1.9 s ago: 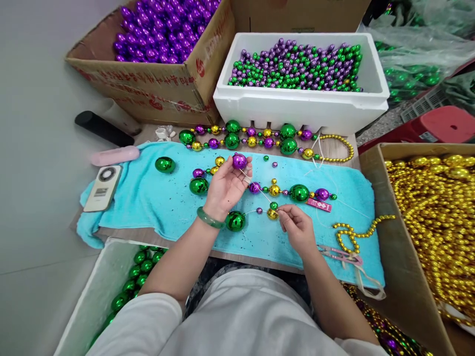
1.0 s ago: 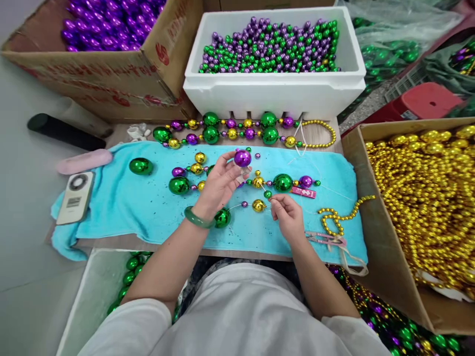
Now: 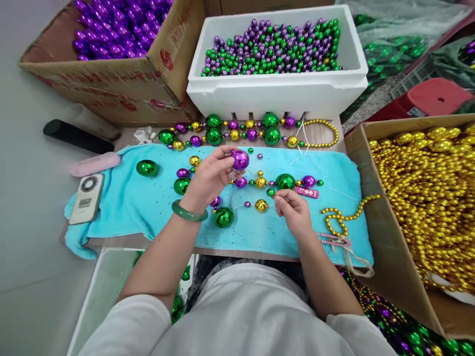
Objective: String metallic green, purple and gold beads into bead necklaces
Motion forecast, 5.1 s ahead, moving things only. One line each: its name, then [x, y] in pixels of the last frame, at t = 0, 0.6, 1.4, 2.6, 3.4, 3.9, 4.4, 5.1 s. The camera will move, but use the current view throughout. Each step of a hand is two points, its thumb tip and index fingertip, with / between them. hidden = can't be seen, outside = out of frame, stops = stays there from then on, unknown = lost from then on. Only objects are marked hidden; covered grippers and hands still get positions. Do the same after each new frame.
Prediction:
medium purple bead: [240, 159] [238, 164] [249, 166] [264, 183] [267, 186] [284, 178] [257, 189] [255, 192]
large green bead: [147, 168] [147, 168] [147, 168] [147, 168] [145, 166] [144, 165] [177, 153] [209, 161]
small gold bead: [260, 173] [260, 173] [260, 173] [235, 153] [258, 176] [277, 166] [247, 182] [244, 182]
long beading needle: [260, 183] [258, 184] [263, 183] [253, 174] [259, 178] [278, 169] [246, 181] [240, 181]
left hand: [236, 160]/[238, 151] [232, 165]/[236, 154] [244, 167]/[247, 162] [231, 153]/[234, 150] [165, 154]/[165, 151] [159, 165]/[147, 162] [168, 142]/[179, 140] [199, 152]/[210, 153]
right hand: [275, 198]/[274, 200] [273, 197]/[274, 200] [275, 195]/[275, 199] [276, 196]/[275, 199] [274, 198]/[278, 200] [291, 191]/[294, 194] [269, 199]/[272, 202] [268, 205]/[270, 208]

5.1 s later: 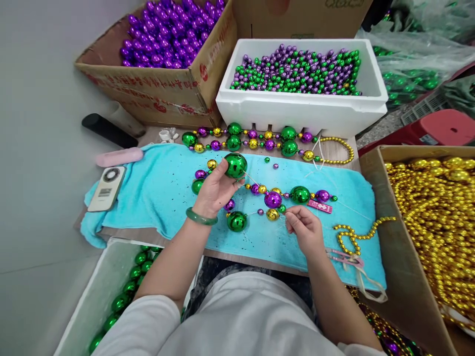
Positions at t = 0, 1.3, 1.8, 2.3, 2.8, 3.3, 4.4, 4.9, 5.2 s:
medium purple bead: [273, 200] [280, 202] [282, 210] [292, 225] [284, 222] [286, 225] [261, 214] stops
large green bead: [235, 165] [257, 181] [260, 187] [289, 213] [287, 213] [303, 221] [288, 215] stops
small gold bead: [263, 189] [271, 192] [272, 199] hidden hidden hidden [274, 215] stops
long beading needle: [260, 187] [274, 196] [273, 201] [304, 201] [312, 173] hidden [438, 169] [408, 184] [416, 193]
left hand: [228, 156]/[235, 158] [255, 176]/[258, 170] [252, 175]/[259, 173] [297, 193]/[301, 191] [302, 186]/[305, 170] [296, 234]/[301, 213] [228, 224]/[226, 222] [203, 216]/[206, 209] [191, 209]/[194, 207]
right hand: [286, 213]/[286, 217] [289, 216]/[293, 217] [290, 223]/[292, 216] [308, 208]/[304, 201] [299, 211]/[296, 210] [377, 208]/[366, 208] [394, 210]/[395, 211] [386, 214]/[387, 213] [394, 216]/[397, 215]

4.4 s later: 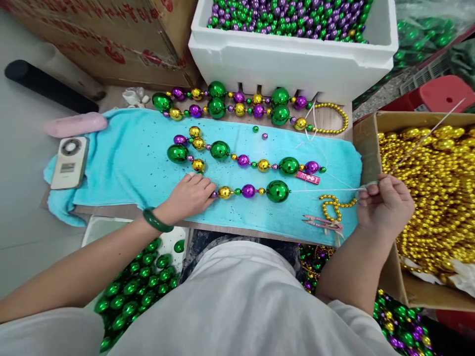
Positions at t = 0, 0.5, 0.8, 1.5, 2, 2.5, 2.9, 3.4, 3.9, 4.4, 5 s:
small light purple bead: [265, 136] [265, 136] [265, 136] [258, 126] [250, 115] [246, 116] [242, 113] [241, 113] [263, 138] [278, 166] [272, 175]
medium gold bead: [194, 132] [194, 132] [194, 132] [194, 132] [194, 132] [194, 132] [194, 132] [194, 132] [194, 132] [215, 119] [230, 114]
long beading needle: [434, 131] [399, 150] [404, 159] [306, 146] [269, 150] [265, 152] [263, 150] [263, 150] [269, 150] [268, 147] [259, 155]
left hand: [214, 197]/[212, 196] [186, 191]/[189, 184] [172, 184]/[175, 182] [267, 138]/[270, 140] [247, 113]/[255, 110] [243, 111]/[250, 111] [238, 108]/[247, 109] [236, 107]/[244, 109] [250, 124]/[253, 122] [216, 114]/[219, 112] [224, 109]/[236, 104]
right hand: [379, 177]/[380, 178] [371, 182]/[372, 181] [378, 183]/[381, 182] [305, 173]/[299, 173] [283, 175]/[279, 176] [278, 176]/[275, 178] [278, 175]/[275, 177] [278, 175]/[275, 177] [281, 174]/[278, 175] [282, 175]/[279, 177] [278, 183]/[274, 185]

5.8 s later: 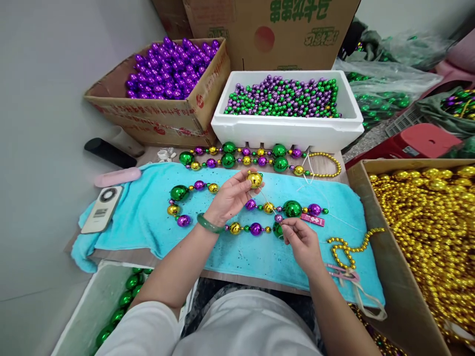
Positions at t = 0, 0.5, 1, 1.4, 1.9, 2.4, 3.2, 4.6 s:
small light purple bead: [278, 219] [282, 216] [294, 215] [290, 216] [290, 217] [287, 217] hidden hidden
medium gold bead: [255, 180] [276, 198] [292, 203] [286, 205] [285, 205] [282, 207] hidden hidden
small green bead: [260, 175] [260, 175] [262, 172] [265, 166] [263, 169] [264, 173] hidden [261, 238]
long beading needle: [267, 202] [273, 197] [285, 193] [279, 195] [279, 195] [276, 196] [282, 172] [451, 220]
unfinished multicolor bead necklace: [250, 205] [250, 205] [250, 205] [250, 205] [250, 205] [250, 205] [250, 205] [228, 200]
left hand: [252, 180]/[254, 170] [272, 197]/[276, 186] [268, 177]/[269, 174] [262, 164]/[269, 163] [260, 166]/[267, 165] [264, 170]/[270, 170] [300, 182]/[310, 184] [260, 242]/[264, 227]
right hand: [282, 226]/[280, 226] [288, 221]/[288, 222] [300, 220]/[299, 222] [296, 221]/[295, 224] [296, 224]/[294, 225] [294, 225]/[292, 227] [293, 227]/[291, 227] [382, 256]/[381, 256]

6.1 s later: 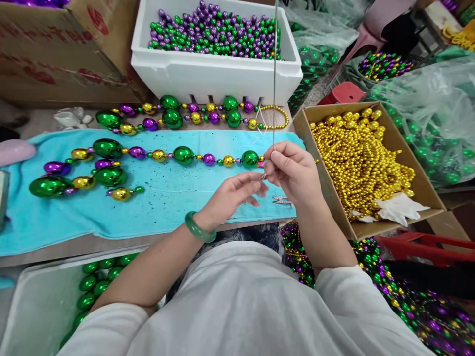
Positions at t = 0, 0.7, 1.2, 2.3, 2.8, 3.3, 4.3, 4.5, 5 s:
long beading needle: [275, 84] [247, 184] stops
short gold bead strand: [300, 180] [300, 180] [313, 165] [284, 179] [287, 177] [287, 178] [284, 180] [284, 181] [278, 182]
pink thread snips with cord: [282, 200] [282, 200] [282, 200] [285, 198] [275, 192] [275, 191] [273, 190] [289, 193] [334, 263]
left hand: [261, 184]/[269, 179] [180, 178]/[181, 181] [216, 174]/[217, 171] [254, 184]/[253, 189] [257, 185]/[254, 188] [257, 188]/[253, 193] [251, 191]/[249, 194] [248, 190]/[249, 193] [240, 190]/[241, 192]
right hand: [272, 150]/[268, 157] [275, 175]/[272, 178] [281, 169]/[279, 172] [288, 202]/[286, 200] [271, 201]/[265, 196] [271, 189]/[263, 195] [278, 191]/[271, 188] [286, 194]/[281, 194] [323, 273]/[324, 277]

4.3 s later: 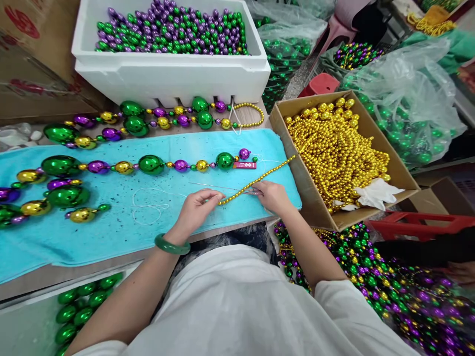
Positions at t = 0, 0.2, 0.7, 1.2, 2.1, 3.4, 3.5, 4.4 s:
long beading needle: [226, 189] [226, 189] [226, 189] [226, 189] [212, 187] hidden hidden hidden
short gold bead strand: [258, 179] [258, 180] [253, 182] [255, 181] [257, 175] [256, 177] [256, 177] [267, 169]
pink thread snips with cord: [251, 191] [266, 192] [316, 258] [265, 194] [267, 189] stops
left hand: [224, 195]/[224, 198] [221, 194]/[224, 197] [214, 195]/[217, 197] [217, 195]/[219, 196] [206, 197]/[208, 200] [219, 189]/[220, 190] [220, 189]/[220, 191] [228, 184]/[227, 187]
right hand: [258, 191]/[252, 188] [265, 193]/[261, 193] [306, 269]/[308, 272] [263, 194]/[262, 189] [228, 189]/[232, 190] [218, 195]/[222, 197] [221, 191]/[223, 190] [244, 172]/[245, 175]

